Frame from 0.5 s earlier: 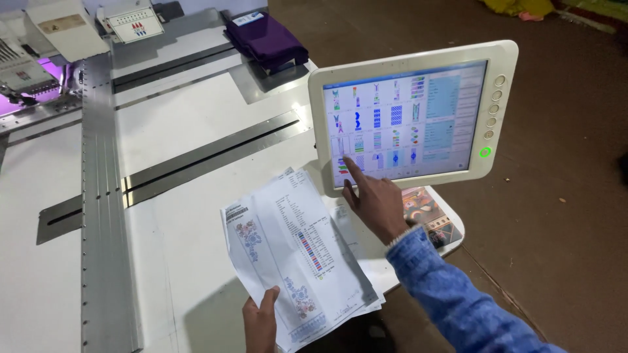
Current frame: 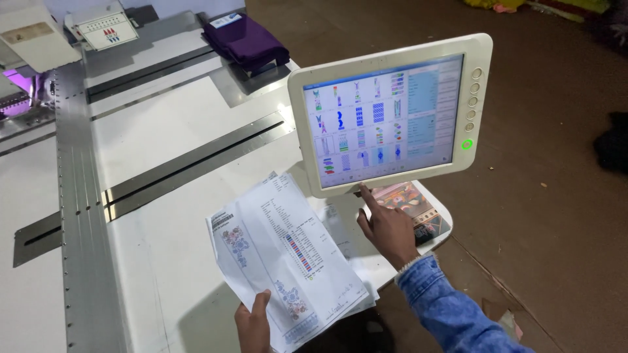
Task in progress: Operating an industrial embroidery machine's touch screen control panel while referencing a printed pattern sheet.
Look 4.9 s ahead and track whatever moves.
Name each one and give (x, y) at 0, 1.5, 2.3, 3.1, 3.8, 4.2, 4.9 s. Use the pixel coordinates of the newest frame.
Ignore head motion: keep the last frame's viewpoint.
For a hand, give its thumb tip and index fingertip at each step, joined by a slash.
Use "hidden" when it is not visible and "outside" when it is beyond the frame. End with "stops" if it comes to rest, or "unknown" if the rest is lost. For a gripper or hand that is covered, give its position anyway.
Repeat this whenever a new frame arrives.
printed embroidery pattern sheets: (285, 260) (289, 255) (272, 255) (274, 252) (264, 253) stops
left hand: (265, 292)/(266, 288) (285, 291)/(281, 281) (266, 294)/(261, 287) (271, 291)/(269, 287) (262, 293)/(260, 287) stops
right hand: (361, 212)/(362, 185) (332, 251)/(330, 250) (349, 207)/(354, 176) (351, 221)/(353, 186) (358, 220)/(359, 187) (356, 210)/(360, 177) (347, 220)/(352, 186)

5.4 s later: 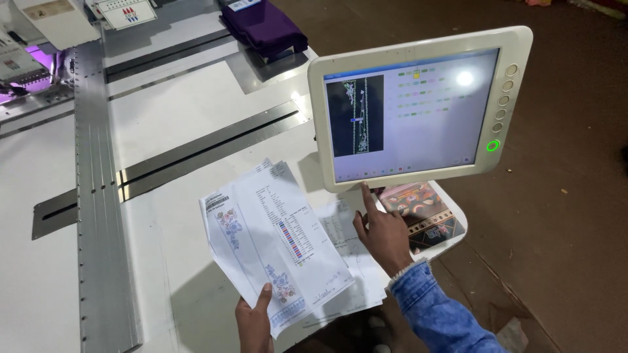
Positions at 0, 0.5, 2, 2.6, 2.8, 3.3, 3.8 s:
printed embroidery pattern sheets: (274, 243) (274, 243) (277, 241) (276, 240) (286, 240) (293, 236) (274, 238)
left hand: (268, 284)/(267, 280) (266, 283)/(265, 279) (283, 287)/(275, 282) (280, 288)/(275, 281) (287, 285)/(282, 279) (299, 286)/(294, 279) (285, 288)/(277, 282)
right hand: (358, 215)/(364, 182) (350, 212)/(351, 177) (375, 211)/(378, 183) (356, 214)/(360, 198) (341, 240)/(337, 244) (343, 242)/(341, 247) (342, 218)/(342, 184)

